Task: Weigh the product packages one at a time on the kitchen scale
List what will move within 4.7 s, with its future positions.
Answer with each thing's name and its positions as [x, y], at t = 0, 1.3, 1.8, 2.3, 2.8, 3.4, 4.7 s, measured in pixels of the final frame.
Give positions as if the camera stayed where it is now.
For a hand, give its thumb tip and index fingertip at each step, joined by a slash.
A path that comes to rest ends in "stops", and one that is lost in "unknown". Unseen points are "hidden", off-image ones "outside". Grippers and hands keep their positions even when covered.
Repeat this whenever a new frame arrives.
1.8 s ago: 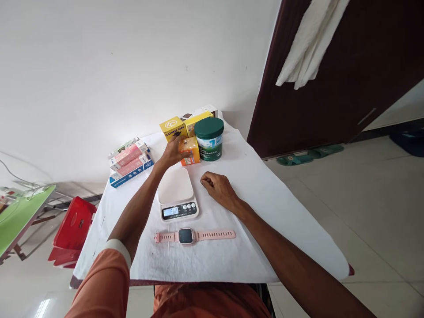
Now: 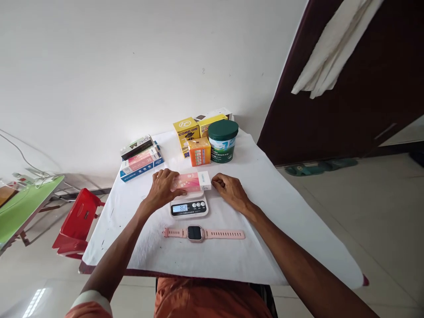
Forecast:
pink toothpaste box: [187, 183] [184, 179] [227, 172] [235, 169] stops
black and white R&O box: [136, 146] [136, 146] [136, 146] [136, 146] [136, 146] [137, 144] [182, 182]
left hand: [187, 192]/[180, 177] [151, 183]/[152, 181] [153, 184]/[153, 182] [145, 172]/[144, 169] [151, 159]/[144, 154] [137, 150]/[133, 146] [161, 177]/[155, 167]
right hand: [215, 182]/[213, 184] [187, 185]/[183, 176] [226, 176]/[223, 166] [212, 177]/[214, 180] [215, 181]/[214, 181] [216, 181]/[215, 185] [217, 182]/[216, 184]

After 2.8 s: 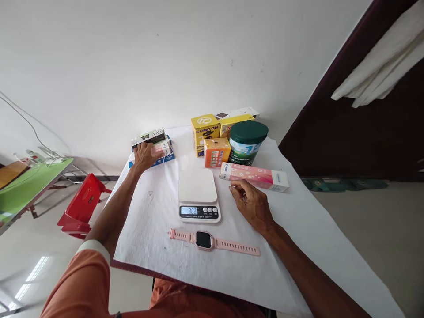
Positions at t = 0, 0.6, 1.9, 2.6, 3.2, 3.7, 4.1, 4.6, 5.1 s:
black and white R&O box: [148, 138] [150, 135] [197, 183] [216, 169] [265, 166] [262, 164] [257, 168] stops
left hand: [162, 153]/[155, 147] [149, 142]/[145, 137] [175, 176]/[169, 163] [202, 179]/[200, 164] [251, 174]/[249, 159] [246, 174]/[244, 160] [231, 170]/[228, 151] [156, 160]/[150, 151] [159, 164]/[153, 154]
right hand: [232, 188]/[231, 187] [234, 187]/[232, 191] [235, 188]/[233, 191] [232, 189]/[229, 190] [230, 189]/[226, 187] [251, 186]/[250, 183] [245, 186]/[246, 192] [238, 188]/[245, 199] [238, 187]/[241, 196]

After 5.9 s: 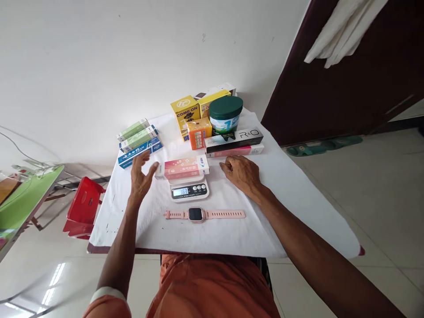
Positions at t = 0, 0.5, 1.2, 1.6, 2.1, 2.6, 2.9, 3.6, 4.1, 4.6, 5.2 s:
pink toothpaste box: [182, 167] [182, 167] [186, 166] [233, 134] [231, 133] stops
blue toothpaste box: [140, 153] [140, 153] [140, 153] [140, 153] [140, 153] [141, 151] [142, 155] [185, 166] [182, 168] [182, 168] [186, 167]
left hand: [157, 163]/[151, 154] [150, 167]/[148, 162] [183, 172]/[178, 160] [228, 143]/[219, 128] [211, 145]/[203, 128] [143, 159]/[139, 150] [144, 163]/[139, 157] [183, 174]/[182, 162] [142, 158]/[140, 154] [156, 167]/[152, 160] [179, 175]/[177, 162]

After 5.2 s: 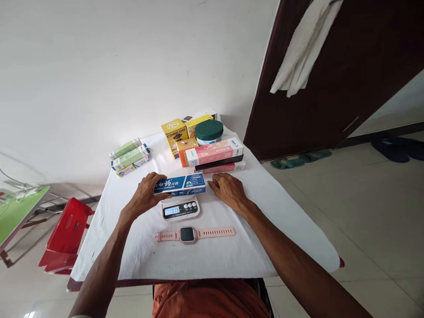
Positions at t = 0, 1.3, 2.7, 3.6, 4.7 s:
blue toothpaste box: [177, 185] [210, 144] stops
light green toothpaste box: [130, 156] [131, 158] [180, 182] [178, 185] [199, 123]
left hand: [170, 193]/[168, 181] [137, 159]/[127, 151] [177, 193]/[175, 175] [166, 188]/[156, 172] [198, 131]/[194, 121]

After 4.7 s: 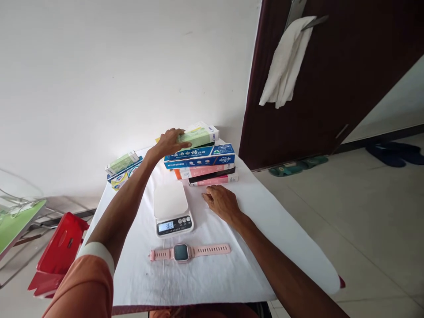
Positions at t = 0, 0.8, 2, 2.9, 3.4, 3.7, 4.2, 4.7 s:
light green toothpaste box: [122, 163] [122, 163] [122, 163] [117, 165] [165, 196] [165, 195] [165, 195] [206, 195]
left hand: [190, 145]/[186, 135] [187, 149]/[183, 134] [128, 174]/[120, 172] [112, 173]/[110, 167] [157, 202]/[157, 195] [142, 192]/[139, 180] [163, 202]/[159, 185] [197, 200]/[195, 190]
right hand: [207, 194]/[209, 201] [206, 194]/[210, 202] [204, 196]/[213, 203] [206, 194]/[212, 201] [206, 195]/[211, 202] [206, 195]/[211, 202] [206, 195]/[211, 202] [272, 162]/[259, 183]

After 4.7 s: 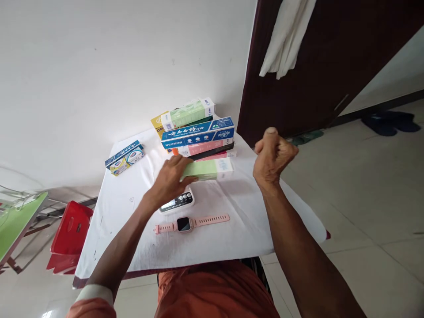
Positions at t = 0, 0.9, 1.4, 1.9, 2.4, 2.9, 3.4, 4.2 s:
light green toothpaste box: [205, 170] [223, 163] stops
yellow and white soap box: [119, 167] [119, 167] [119, 170] [119, 172] [135, 177] [171, 182] [170, 182] [203, 164]
left hand: [196, 176]/[194, 166] [151, 164]/[151, 158] [134, 165]/[128, 159] [128, 178]/[122, 166] [137, 182]/[135, 171] [172, 189]/[168, 167] [145, 179]/[142, 172] [205, 176]/[201, 156]
right hand: [273, 128]/[258, 153] [193, 179]/[208, 189] [194, 177]/[204, 187] [193, 177]/[204, 187] [192, 176]/[202, 186] [193, 175]/[203, 186] [193, 177]/[204, 188] [241, 144]/[239, 165]

